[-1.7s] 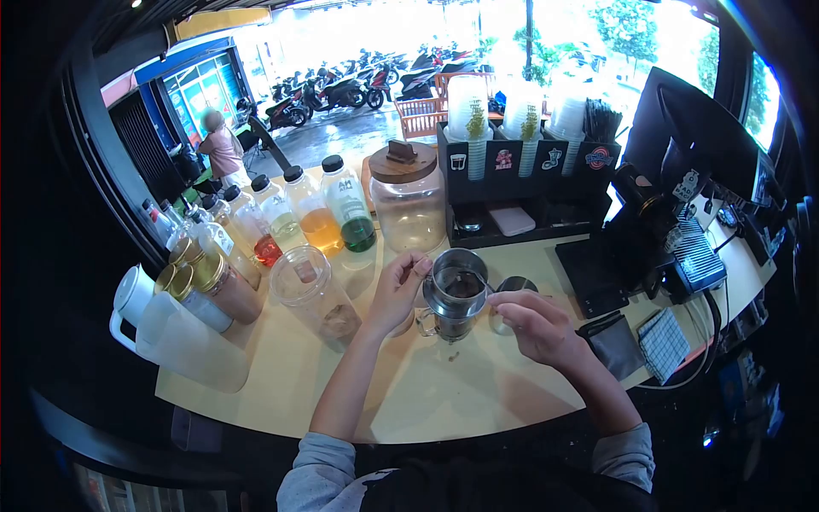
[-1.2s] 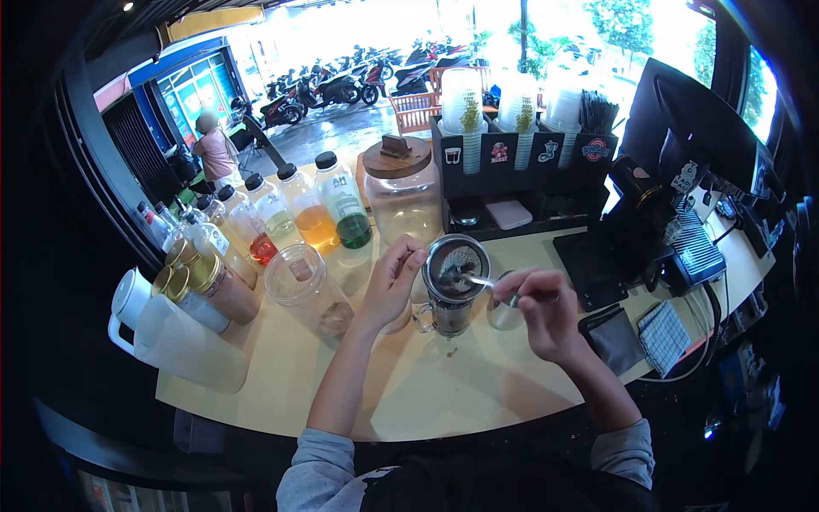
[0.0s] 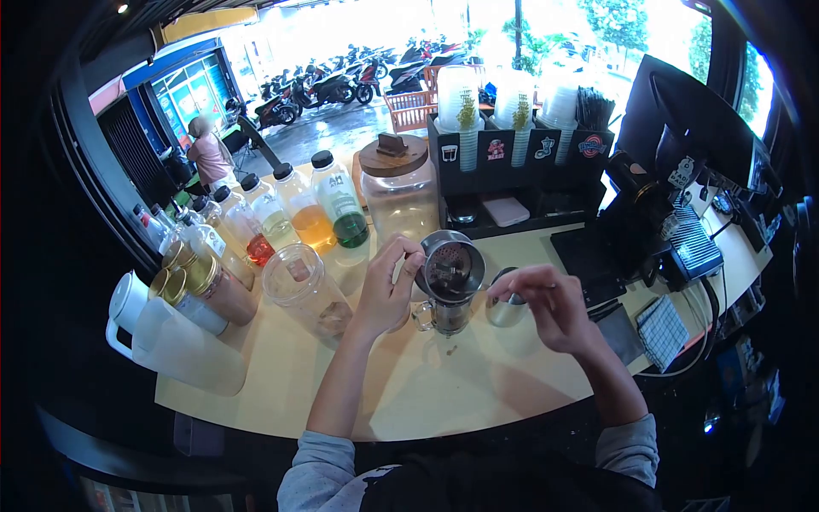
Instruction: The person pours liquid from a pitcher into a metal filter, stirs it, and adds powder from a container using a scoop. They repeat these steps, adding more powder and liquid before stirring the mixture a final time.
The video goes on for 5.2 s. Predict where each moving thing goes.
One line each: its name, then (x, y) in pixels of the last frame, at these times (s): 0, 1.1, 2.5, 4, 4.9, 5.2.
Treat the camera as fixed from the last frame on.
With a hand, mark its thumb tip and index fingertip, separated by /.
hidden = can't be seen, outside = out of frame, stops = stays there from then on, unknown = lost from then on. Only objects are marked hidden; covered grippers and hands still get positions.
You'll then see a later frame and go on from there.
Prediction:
long metal spoon: (493, 288) (491, 276) (496, 252) (497, 335) (492, 343) (492, 343)
small steel pitcher: (504, 302) (504, 302) (504, 302) (504, 302) (512, 297) (520, 297)
left hand: (422, 254)/(420, 261) (428, 264)/(422, 267) (408, 243)/(415, 256) (410, 257)/(418, 263) (409, 269)/(408, 269) (405, 267)/(405, 268)
right hand: (524, 294)/(507, 282) (513, 251)/(500, 250) (523, 228)/(509, 230) (501, 365)/(497, 351) (538, 288)/(536, 295) (545, 275)/(546, 289)

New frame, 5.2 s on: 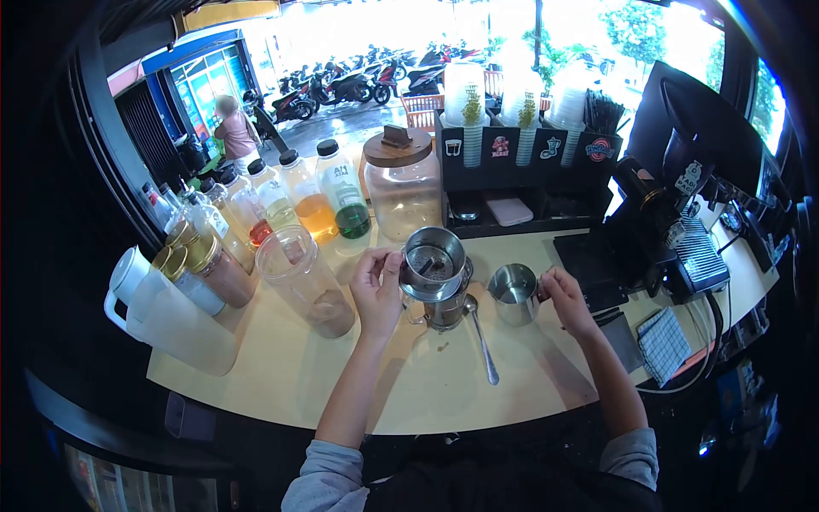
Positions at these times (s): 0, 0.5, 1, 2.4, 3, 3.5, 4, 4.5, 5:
small steel pitcher: (514, 293) (503, 222) (482, 212) (475, 210) (491, 211) (488, 224) (492, 225) (524, 240) (536, 287)
left hand: (397, 254)/(398, 255) (397, 252)/(400, 255) (397, 253)/(399, 256) (400, 255)/(400, 258) (399, 255)/(400, 257) (399, 256)/(400, 257) (410, 265)/(402, 262) (398, 246)/(401, 246) (390, 238)/(397, 240)
right hand: (543, 274)/(544, 289) (523, 185)/(536, 200) (481, 186)/(512, 190) (468, 186)/(497, 189) (491, 186)/(528, 189) (492, 201)/(524, 205) (497, 202)/(523, 206) (530, 217)/(559, 225) (553, 265)/(565, 278)

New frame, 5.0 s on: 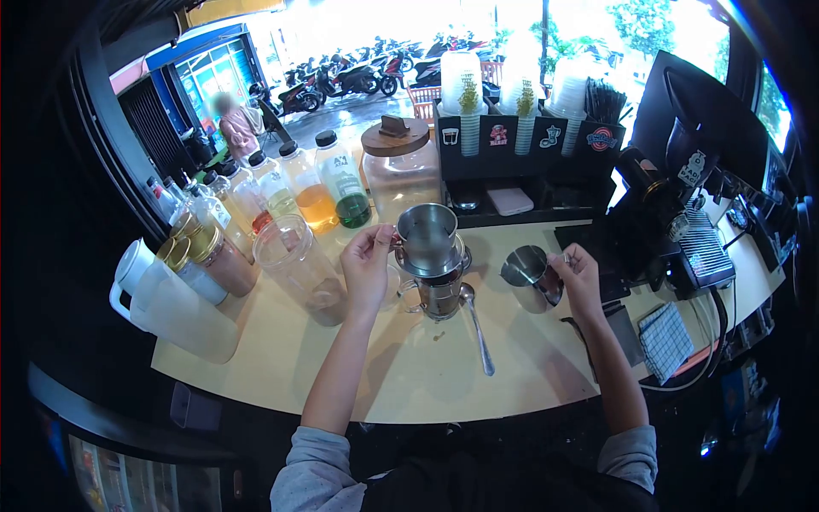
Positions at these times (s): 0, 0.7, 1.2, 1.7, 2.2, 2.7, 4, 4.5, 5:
steel coffee drip filter: (429, 239) (437, 256) stops
small steel pitcher: (531, 276) (507, 282) stops
clear plastic powder jar: (301, 270) (301, 270) (301, 270) (305, 269) (314, 265) (330, 267) (328, 276) (329, 271) (325, 268)
left hand: (384, 226)/(391, 228) (395, 241)/(402, 243) (379, 268)/(367, 246) (340, 301)/(287, 266) (337, 304)/(299, 271) (343, 311)/(299, 267) (342, 312)/(294, 268) (343, 309)/(293, 268) (338, 306)/(287, 269)
right hand: (550, 255)/(562, 268) (534, 270)/(536, 284) (547, 268)/(551, 262) (322, 230)/(311, 219) (300, 266)/(314, 260) (338, 267)/(341, 262) (325, 267)/(324, 270) (321, 259)/(322, 262) (334, 244)/(330, 250)

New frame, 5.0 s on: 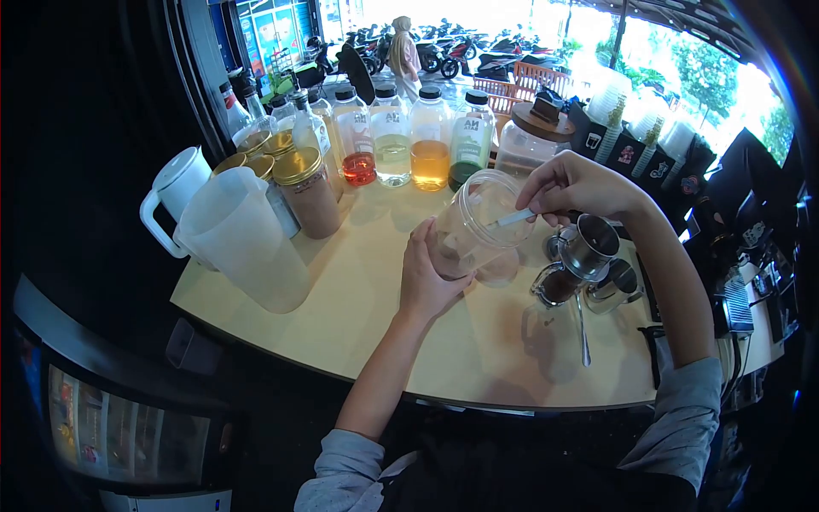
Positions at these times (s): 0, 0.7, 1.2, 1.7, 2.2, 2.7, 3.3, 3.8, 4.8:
small steel pitcher: (612, 285) (612, 285) (612, 285) (612, 285) (612, 285) (612, 285) (612, 285) (612, 285) (642, 260)
clear plastic powder jar: (476, 228) (462, 224) (440, 220) (439, 219) (435, 219) (438, 217) (448, 219) stops
white plastic scoop: (496, 223) (516, 179) (618, 199) (629, 224) (630, 221) (630, 208) (473, 185) hidden hidden
left hand: (473, 272)/(430, 218) (474, 276)/(423, 226) (473, 267)/(427, 228) (471, 270)/(431, 227) (465, 271)/(430, 229) (471, 269)/(432, 225) (472, 267)/(411, 216) (453, 259)/(388, 216) (582, 264)/(563, 220)
right hand: (540, 207)/(526, 211) (574, 179)/(560, 177) (662, 205)/(650, 202) (670, 231)/(661, 227) (671, 230)/(662, 223) (675, 217)/(665, 215) (486, 164)/(478, 162) (604, 177)/(603, 166) (662, 251)/(660, 263)

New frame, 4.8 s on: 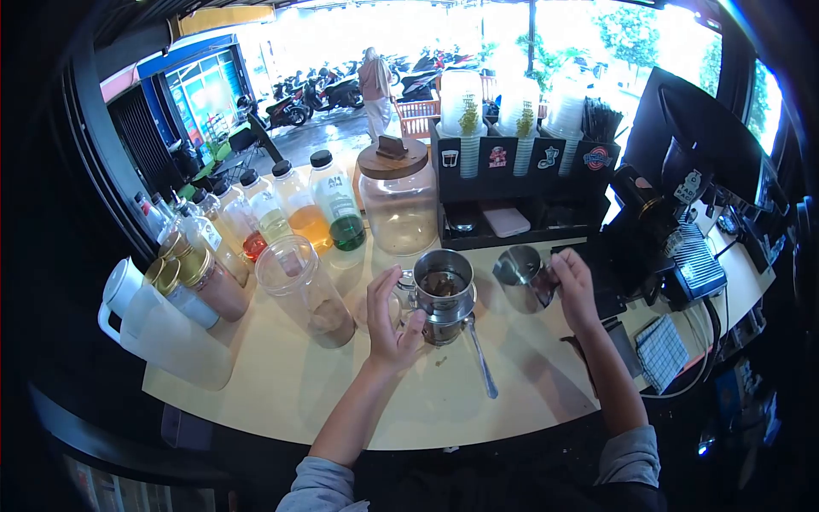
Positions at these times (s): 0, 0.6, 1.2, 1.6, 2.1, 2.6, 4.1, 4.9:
small steel pitcher: (525, 276) (497, 222) (487, 234) (482, 235) (481, 238) (479, 238) (465, 220) (496, 215)
left hand: (424, 312)/(396, 270) (419, 310)/(397, 272) (417, 309)/(395, 271) (418, 309)/(396, 273) (417, 308)/(396, 272) (419, 308)/(396, 271) (402, 287)/(385, 261) (440, 313)/(429, 243)
right hand: (551, 257)/(553, 271) (524, 192)/(537, 203) (503, 212)/(523, 214) (494, 219)/(516, 219) (488, 227)/(513, 226) (487, 232)/(512, 229) (484, 226)/(510, 220) (522, 211)/(538, 218)

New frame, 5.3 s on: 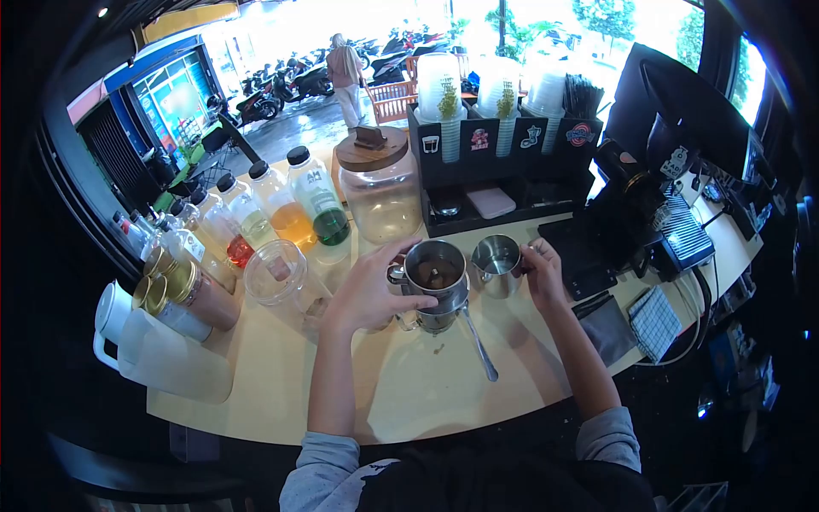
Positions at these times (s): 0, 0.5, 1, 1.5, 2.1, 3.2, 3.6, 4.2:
long metal spoon: (480, 342) (480, 342) (481, 334) (527, 260) (488, 253) (467, 276) (472, 269) (475, 266)
small steel pitcher: (498, 265) (482, 278) stops
right hand: (521, 245)/(531, 256) (521, 259)/(526, 261) (490, 351)/(485, 346) (543, 270)/(534, 261) (480, 263)/(474, 256) (474, 294)/(456, 274) (480, 288)/(463, 269) (472, 279)/(466, 268)

